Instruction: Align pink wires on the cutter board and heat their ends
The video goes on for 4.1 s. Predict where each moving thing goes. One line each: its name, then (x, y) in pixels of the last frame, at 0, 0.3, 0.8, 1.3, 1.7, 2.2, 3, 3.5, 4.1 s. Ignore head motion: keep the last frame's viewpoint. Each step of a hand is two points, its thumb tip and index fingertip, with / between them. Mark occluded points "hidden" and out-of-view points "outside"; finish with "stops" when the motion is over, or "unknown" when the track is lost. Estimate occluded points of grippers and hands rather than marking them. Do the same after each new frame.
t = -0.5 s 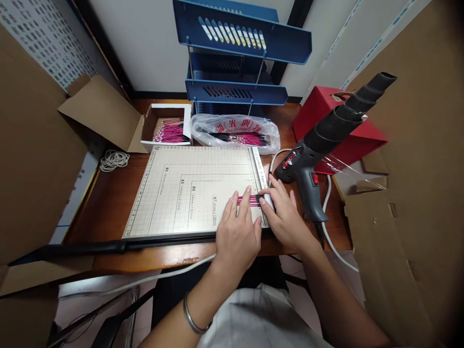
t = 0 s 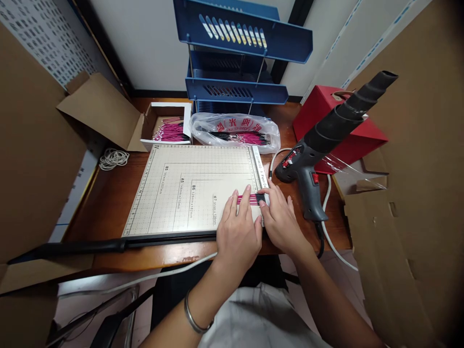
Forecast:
right hand: (263, 202)/(256, 196) (262, 199)/(256, 195) (262, 197)/(256, 196) (264, 188)/(262, 177) (262, 195)/(264, 181) (260, 197)/(263, 176) (262, 189)/(264, 175) (264, 197)/(259, 185) (305, 189)/(321, 170)

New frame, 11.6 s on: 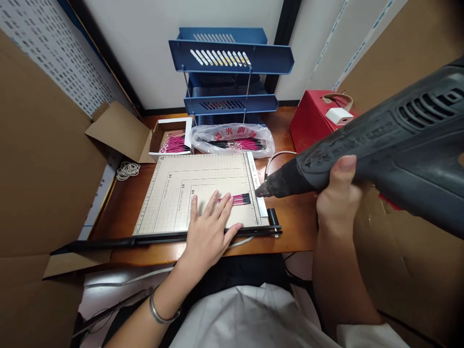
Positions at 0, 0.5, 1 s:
black heat gun: (377, 143) (364, 146) hidden
left hand: (241, 223)/(239, 198) (221, 201)/(210, 210) (226, 204)/(211, 207)
right hand: (331, 158)/(328, 146) (328, 165)/(316, 150) unknown

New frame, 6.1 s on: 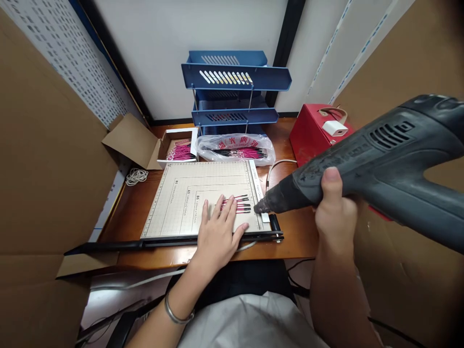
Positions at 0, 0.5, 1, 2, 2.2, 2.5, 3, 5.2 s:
black heat gun: (359, 164) (294, 155) (292, 159) (300, 157) (302, 154) (297, 157) stops
left hand: (246, 220)/(240, 198) (278, 208)/(277, 198) (292, 184)/(293, 175) (234, 203)/(232, 208) (235, 203)/(234, 210) (236, 202)/(232, 211) (231, 205)/(228, 211) (230, 203)/(224, 207)
right hand: (328, 165)/(317, 169) (327, 144)/(290, 157) (313, 151)/(285, 144) (300, 163)/(287, 151) (303, 164)/(288, 153) (288, 167)/(261, 177) (240, 210)/(241, 208) unknown

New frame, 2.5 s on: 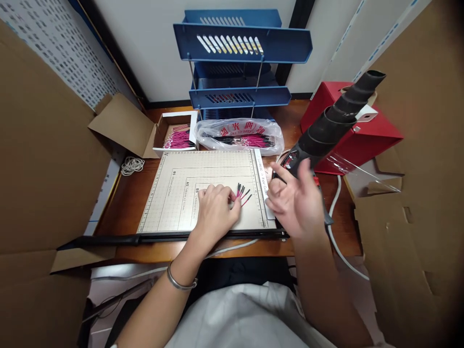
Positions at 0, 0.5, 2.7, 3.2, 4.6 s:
bunch of pink wires with black tips: (239, 196) (236, 199) (232, 198) (233, 200) (171, 129)
left hand: (238, 197)/(234, 206) (232, 200)/(229, 206) (232, 198)/(225, 201) (228, 196)/(224, 202) (171, 145)/(169, 141)
right hand: (302, 161)/(268, 171) (243, 206)/(244, 203) unknown

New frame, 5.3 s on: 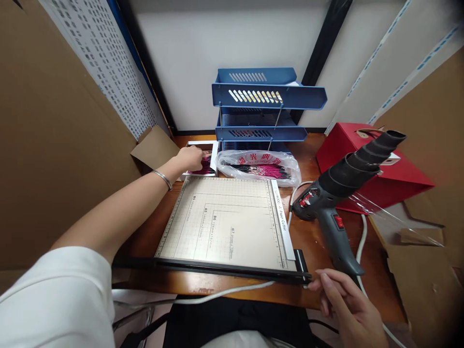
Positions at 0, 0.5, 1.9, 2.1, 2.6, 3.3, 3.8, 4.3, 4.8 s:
bunch of pink wires with black tips: hidden hidden hidden hidden hidden hidden (273, 165) (263, 226) (262, 234)
left hand: (202, 165)/(204, 160) (204, 162)/(204, 156) (201, 166)/(200, 160) (208, 170)/(206, 160) (271, 174)/(276, 170) (272, 170)/(276, 170) (270, 168)/(276, 170) (259, 228)/(263, 229) (256, 237)/(260, 237)
right hand: (323, 279)/(317, 277) (318, 279)/(312, 280) (323, 283)/(318, 281) (320, 280)/(316, 276) (292, 274)/(304, 253) (291, 274)/(303, 249) (291, 271)/(305, 248) (292, 261)/(302, 248) (276, 247)/(276, 230)

